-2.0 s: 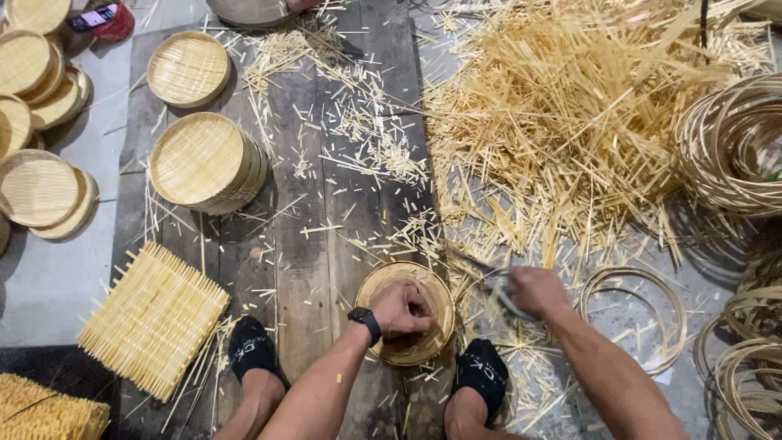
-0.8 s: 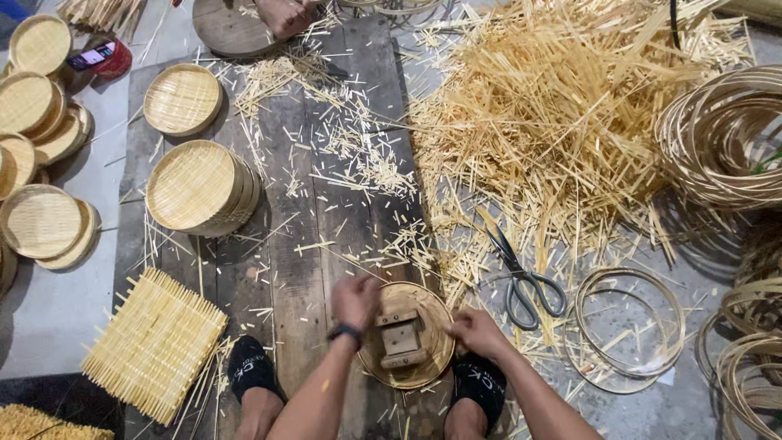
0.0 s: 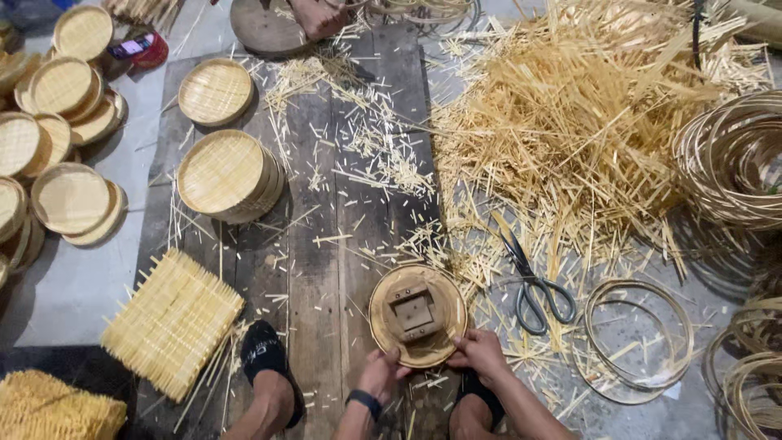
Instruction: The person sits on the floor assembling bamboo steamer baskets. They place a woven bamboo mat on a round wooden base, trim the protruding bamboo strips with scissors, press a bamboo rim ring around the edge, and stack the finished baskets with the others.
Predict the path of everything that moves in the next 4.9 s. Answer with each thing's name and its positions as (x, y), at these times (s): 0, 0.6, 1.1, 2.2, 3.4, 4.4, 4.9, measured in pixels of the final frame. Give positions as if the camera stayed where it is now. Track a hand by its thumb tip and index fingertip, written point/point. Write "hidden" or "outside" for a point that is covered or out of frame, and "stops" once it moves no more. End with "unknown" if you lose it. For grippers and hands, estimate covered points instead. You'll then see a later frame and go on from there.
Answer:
round wooden mold with handle: (417, 314) (436, 310) (436, 330) (511, 350) (421, 308) (416, 298) hidden
round woven bamboo basket: (418, 315) (426, 300) (397, 303) (212, 156) (213, 169) stops
woven bamboo mat: (172, 323) (172, 323) (172, 323) (172, 323) (172, 323) (109, 278) (397, 304)
left hand: (395, 345)/(401, 338) (412, 323)/(405, 303) (364, 283)/(366, 280) (241, 203)/(245, 194) (366, 288)/(367, 280) (99, 297)/(94, 302) (397, 377)/(409, 357)
right hand: (453, 334)/(449, 338) (429, 324)/(451, 291) (455, 321)/(455, 294) (524, 335)/(516, 320) (456, 288)/(442, 291) (467, 329)/(459, 336) (450, 307)/(451, 291)

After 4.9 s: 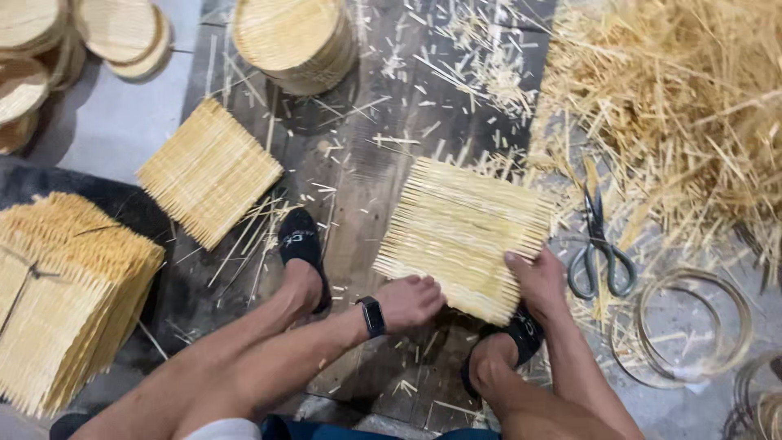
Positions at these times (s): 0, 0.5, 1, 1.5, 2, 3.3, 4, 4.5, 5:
thin bamboo rim ring: (694, 324) (694, 324) (692, 347) (617, 314) outside (466, 242) (452, 237) (453, 240) (452, 251)
left hand: (436, 307)/(454, 291) (387, 238)/(381, 233) (353, 223)/(336, 206) (512, 210)/(521, 202) (474, 235)/(480, 297) (397, 165)/(390, 194) (400, 220)/(394, 213) (403, 222)/(396, 216) (395, 233)/(388, 229)
right hand: (509, 254)/(513, 238) (490, 255)/(503, 248) (633, 353)/(636, 352) (707, 355)/(692, 343) (501, 311)/(516, 301) (573, 217)/(546, 230) (510, 233)/(516, 221) (510, 237)/(517, 230) (504, 241)/(509, 235)

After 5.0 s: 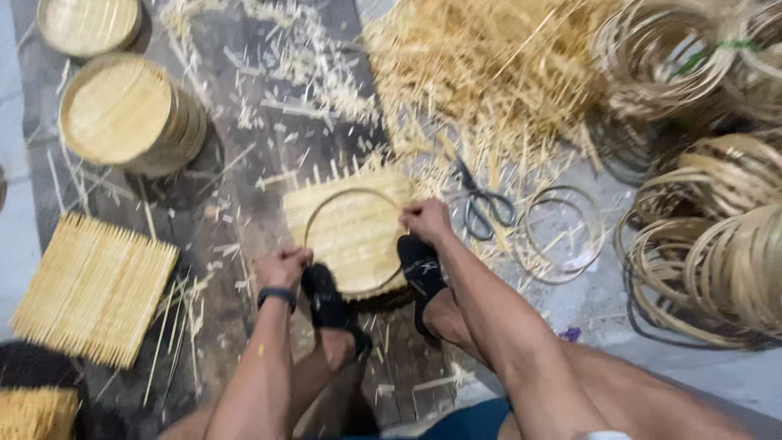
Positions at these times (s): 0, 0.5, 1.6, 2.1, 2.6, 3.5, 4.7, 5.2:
woven bamboo mat: (352, 235) (366, 237) (370, 240) (365, 253) (360, 254) (362, 244) (362, 240) (365, 203)
thin bamboo rim ring: (357, 242) (363, 251) (365, 257) (362, 261) (358, 261) (364, 252) (366, 245) (365, 200)
left hand: (309, 254)/(301, 253) (329, 213)/(321, 198) (339, 207)/(341, 200) (337, 207)/(337, 209) (341, 206)/(337, 217) (351, 195)/(339, 212) (321, 201)/(321, 223) (349, 229)/(342, 225)
right hand: (397, 216)/(400, 210) (365, 267)/(365, 215) (342, 311)/(337, 269) (356, 209)/(350, 204) (369, 212)/(378, 227) (369, 195)/(379, 216) (379, 188)/(384, 204) (529, 137)/(542, 139)

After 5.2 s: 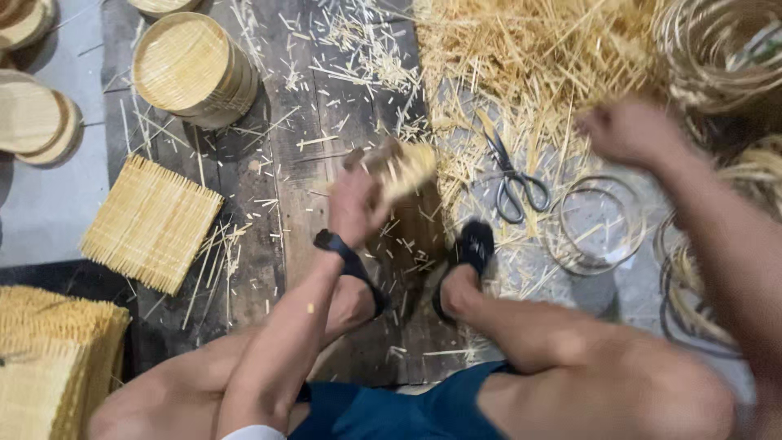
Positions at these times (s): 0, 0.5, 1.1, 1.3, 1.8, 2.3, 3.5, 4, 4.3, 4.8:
large metal scissors: (511, 176) (507, 181) (500, 209) (455, 226) (461, 212) (466, 205) (466, 206) (463, 208) stops
round wooden mold with handle: (393, 175) (372, 205) (394, 212) (395, 212) (407, 217) (401, 221) (403, 222) (401, 221) (408, 222) (401, 220)
woven bamboo mat: (401, 172) (370, 206) (393, 211) (394, 211) (406, 217) (400, 222) (402, 222) (400, 221) (408, 222) (401, 220)
thin bamboo rim ring: (401, 172) (370, 206) (393, 211) (394, 211) (406, 217) (400, 222) (402, 222) (400, 221) (408, 222) (401, 220)
left hand: (382, 199)/(376, 194) (405, 211)/(350, 179) (412, 246)/(391, 187) (413, 238)/(389, 187) (417, 248)/(406, 190) (396, 250)/(414, 197) (423, 244)/(418, 209) (416, 250)/(413, 205) (420, 251)/(395, 195) (415, 254)/(400, 189)
right hand: (579, 121)/(593, 125) (502, 209)/(522, 184) (478, 221)/(475, 226) (444, 238)/(456, 258) (473, 225)/(492, 214) (476, 208)/(487, 199) (472, 210)/(483, 199) (479, 214)/(492, 207) (469, 221)/(495, 205) (465, 215)/(484, 204)

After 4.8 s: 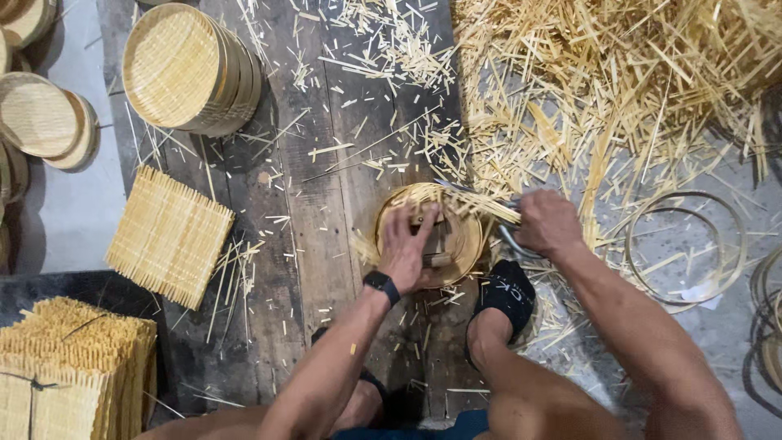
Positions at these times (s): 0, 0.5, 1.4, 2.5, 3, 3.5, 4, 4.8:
large metal scissors: (501, 210) (503, 210) (485, 211) (541, 197) (557, 217) stops
round wooden mold with handle: (430, 236) (432, 235) (422, 238) (419, 241) (427, 249) (434, 251) (431, 241) (435, 231)
left hand: (445, 274)/(428, 201) (445, 271)/(421, 203) (447, 261)/(440, 214) (451, 271)/(454, 257) (435, 209)/(427, 197) (435, 194)/(429, 185) (392, 226)/(382, 228) (413, 262)/(420, 261)
right hand: (508, 223)/(533, 210) (524, 220)/(534, 198) (511, 224)/(528, 203) (538, 207)/(559, 211) (501, 224)/(512, 215) (469, 232)/(480, 235) (472, 240)/(477, 247) (469, 258)/(468, 267)

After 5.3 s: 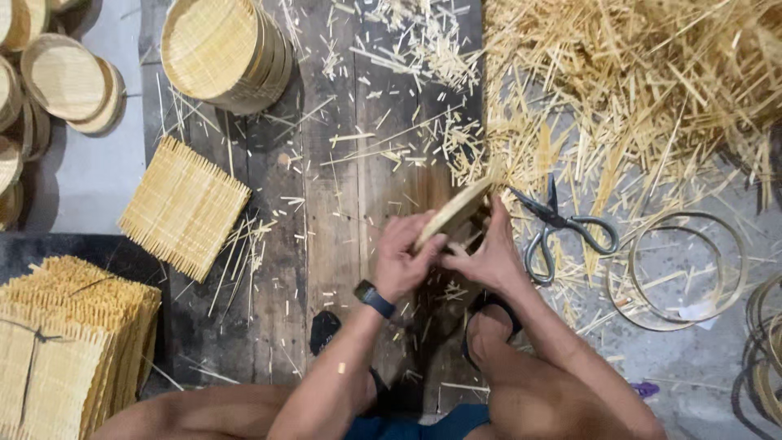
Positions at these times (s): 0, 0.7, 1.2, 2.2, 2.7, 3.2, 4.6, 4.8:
round wooden mold with handle: (462, 222) hidden hidden (412, 233) (448, 239) (471, 245) (431, 223) (431, 223)
woven bamboo mat: (455, 211) (437, 228) (436, 230) (408, 235) (327, 210) (358, 200) (209, 27) (208, 28)
thin bamboo rim ring: (455, 211) (437, 228) (436, 230) (408, 235) (327, 210) (358, 200) (209, 27) (208, 28)
left hand: (437, 237)/(432, 212) (437, 187)/(431, 166) (437, 215)/(421, 175) (378, 222)/(377, 200) (270, 193)/(284, 200) (295, 178)/(300, 176) (237, 88)/(244, 74) (242, 96)/(246, 77)
right hand: (440, 257)/(499, 190) (455, 220)/(477, 177) (434, 227)/(469, 188) (415, 269)/(455, 204) (495, 256)/(484, 220) (517, 233)/(516, 221) (507, 254)/(497, 254) (508, 254)/(498, 253)

